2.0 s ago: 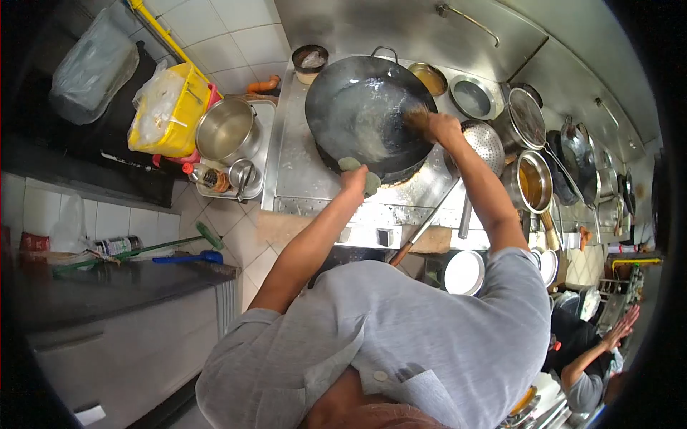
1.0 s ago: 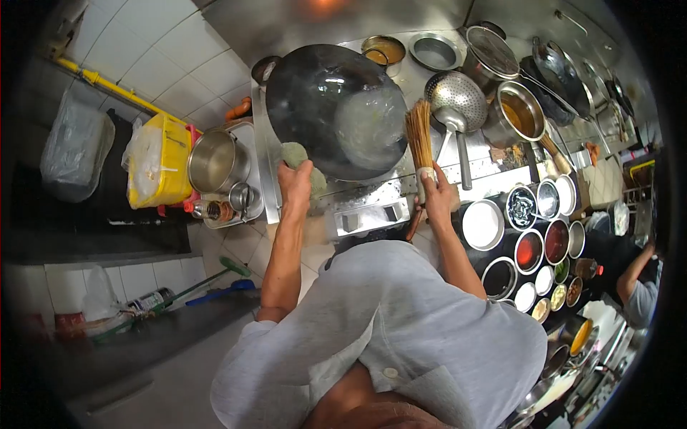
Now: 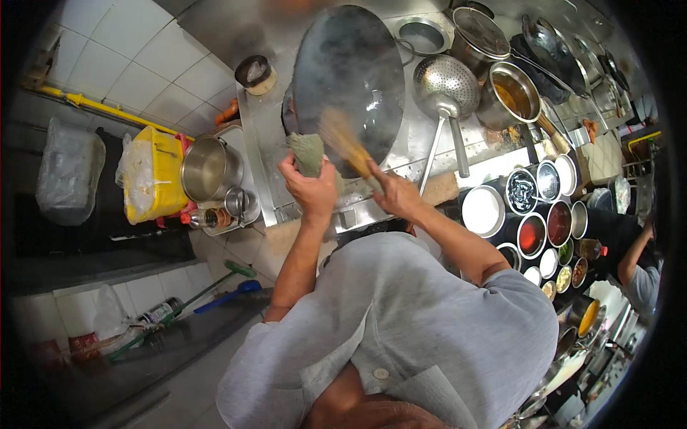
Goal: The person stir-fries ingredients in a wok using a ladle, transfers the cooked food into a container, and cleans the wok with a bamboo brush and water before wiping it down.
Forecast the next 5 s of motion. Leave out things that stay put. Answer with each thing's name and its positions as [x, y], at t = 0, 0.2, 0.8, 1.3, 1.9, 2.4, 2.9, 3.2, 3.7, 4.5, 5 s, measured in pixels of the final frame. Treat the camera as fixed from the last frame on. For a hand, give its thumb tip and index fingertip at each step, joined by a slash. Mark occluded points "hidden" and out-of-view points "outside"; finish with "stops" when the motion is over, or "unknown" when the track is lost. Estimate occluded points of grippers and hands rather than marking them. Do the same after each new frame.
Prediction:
black wok: [348, 92] [333, 96] [328, 105] [334, 97] stops
bamboo wok brush: [350, 148] [412, 128] [411, 167] stops
green cloth: [310, 154] [293, 154] [321, 163] [336, 161] [335, 161] [339, 158] [336, 161] [312, 199] [304, 221] stops
long steel ladle with wooden grip: [432, 153] [432, 153] [428, 152] [446, 83] [439, 50] [410, 82] [390, 116] [449, 29] [449, 32] [436, 45] [391, 85]
left hand: [326, 160]/[298, 152] [303, 153]/[278, 153] [319, 157]/[308, 165] [338, 150]/[328, 156] [337, 151]/[332, 157] [339, 151]/[336, 151] [332, 150]/[334, 151] [311, 194]/[308, 192] [305, 218]/[293, 222] stops
right hand: [378, 195]/[374, 158] [415, 173]/[422, 143] [416, 208]/[411, 218] [445, 138]/[445, 144] [449, 50]/[456, 54] [486, 129]/[470, 124] [443, 187]/[441, 182] [451, 86]/[455, 84] [453, 92]/[456, 91] [456, 61]/[459, 62] [469, 144]/[458, 140]

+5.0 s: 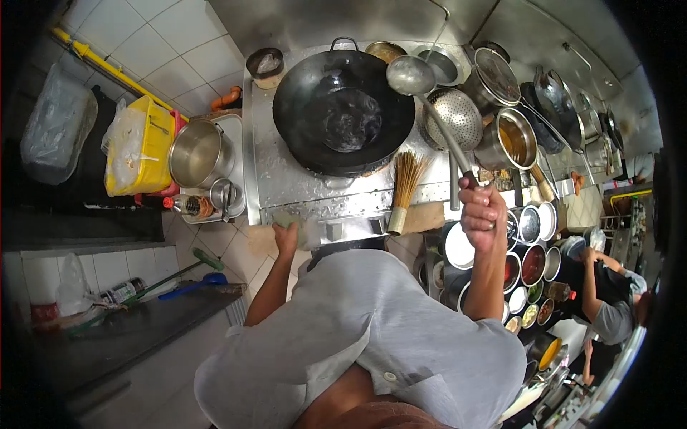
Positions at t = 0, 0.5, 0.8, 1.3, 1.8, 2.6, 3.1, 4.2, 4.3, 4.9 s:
black wok: [343, 110] [343, 110] [343, 110] [342, 107] [342, 106] [340, 107] [341, 106] [332, 128] [333, 128] [380, 111]
bamboo wok brush: [404, 191] [404, 191] [404, 191] [415, 184] [341, 120] [322, 106] [343, 81] [409, 156] [423, 160] [378, 117]
green cloth: [294, 226] [290, 225] [307, 209] [338, 172] [339, 171] [340, 171] [340, 172] [299, 192] [299, 190] [352, 168]
long steel ladle with wooden grip: [443, 129] [442, 155] [441, 174] stops
left hand: [293, 223]/[280, 220] [293, 222]/[283, 216] [302, 197]/[307, 195] [339, 158]/[343, 161] [341, 162]/[342, 163] [345, 164]/[346, 165] [347, 163]/[347, 164] [305, 184]/[305, 180] [302, 182]/[300, 178] [353, 169]/[324, 153]
right hand: [480, 188]/[471, 183] [432, 230]/[439, 222] [422, 232]/[431, 228] [400, 215]/[419, 197] [356, 122]/[358, 119] [335, 116]/[347, 119] [353, 93]/[364, 92] [420, 196]/[428, 178] [428, 200]/[436, 183] [380, 157]/[396, 134]

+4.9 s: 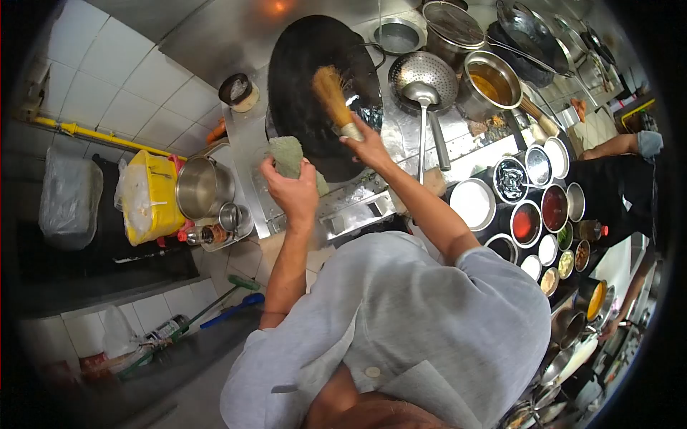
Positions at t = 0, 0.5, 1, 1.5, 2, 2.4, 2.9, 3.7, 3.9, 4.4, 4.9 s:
black wok: [325, 99] [314, 108] [320, 104] [306, 127] [310, 110] stops
bamboo wok brush: [336, 104] [397, 119] [308, 108] [402, 130] [396, 158] stops
green cloth: [292, 160] [276, 169] [289, 167] [270, 187] [315, 168] [304, 202] [304, 227] [296, 223] stops
left hand: [305, 160]/[276, 155] [285, 168]/[262, 168] [298, 167]/[272, 166] [270, 179]/[260, 185] [313, 162]/[303, 169] [304, 195]/[293, 196] [306, 230]/[292, 228] [326, 177]/[313, 161] [331, 167]/[327, 156] stops
right hand: [344, 141]/[355, 114] [408, 156]/[409, 125] [336, 156]/[328, 123] [396, 164]/[413, 139] [406, 209]/[413, 205] [429, 227]/[425, 233] [430, 191]/[424, 195] [426, 193]/[419, 196] stops

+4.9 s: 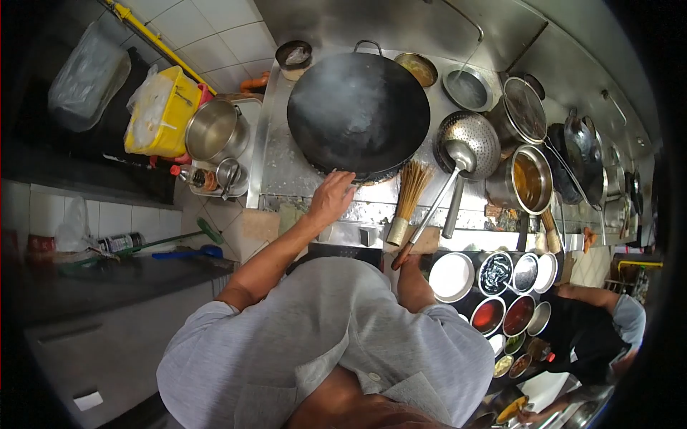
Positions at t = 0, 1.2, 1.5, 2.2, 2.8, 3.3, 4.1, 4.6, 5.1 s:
bamboo wok brush: [408, 201] [408, 201] [408, 201] [408, 201] [412, 206] [412, 197] [408, 138] [445, 166] [456, 19]
left hand: [353, 189]/[354, 175] [352, 190]/[352, 176] [352, 191]/[352, 175] [357, 191]/[355, 179] [333, 158]/[344, 164] [318, 163]/[313, 171] [299, 174]/[301, 194] [290, 154]/[287, 171] [316, 162]/[315, 169]
right hand: [420, 240]/[410, 236] [415, 241]/[405, 235] [408, 256]/[399, 255] [408, 256]/[396, 254] [382, 239]/[400, 236] [394, 233]/[416, 217] [392, 177]/[417, 161] [436, 198]/[455, 180] [434, 48]/[466, 19]

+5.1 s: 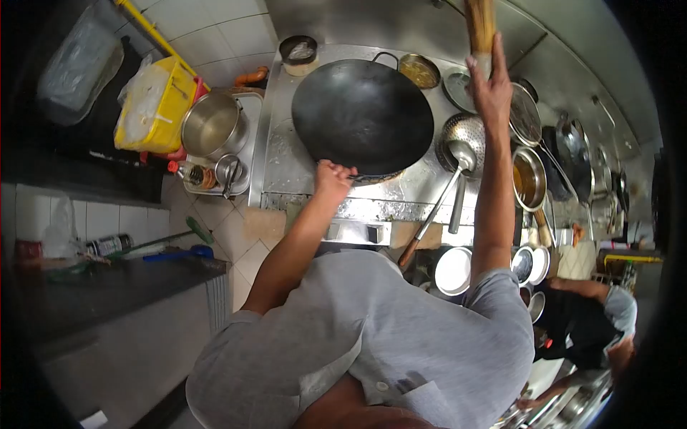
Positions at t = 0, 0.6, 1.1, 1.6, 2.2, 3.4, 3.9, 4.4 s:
bamboo wok brush: [481, 32] [370, 81] [404, 60] [440, 69] [426, 80] [407, 203] stops
left hand: [331, 159]/[331, 166] [362, 177]/[359, 177] [361, 176]/[359, 175] [362, 178]/[361, 177] [362, 178]/[360, 177] [385, 156]/[394, 143] unknown
right hand: [470, 59]/[498, 37] [375, 103]/[381, 83] [402, 82]/[413, 72] [440, 83]/[444, 75] [431, 99]/[436, 88] [445, 343]/[459, 338] unknown

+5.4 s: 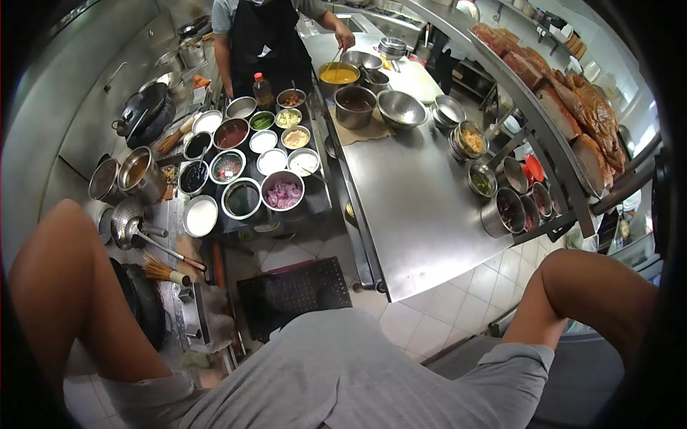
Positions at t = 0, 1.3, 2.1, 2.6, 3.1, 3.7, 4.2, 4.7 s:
left hand: [152, 238]/[173, 163] [250, 274]/[245, 265] [271, 345]/[271, 346] [257, 365]/[265, 365] [298, 369]/[296, 368] [306, 353]/[308, 354] [299, 356]/[301, 359] [290, 357]/[290, 359]

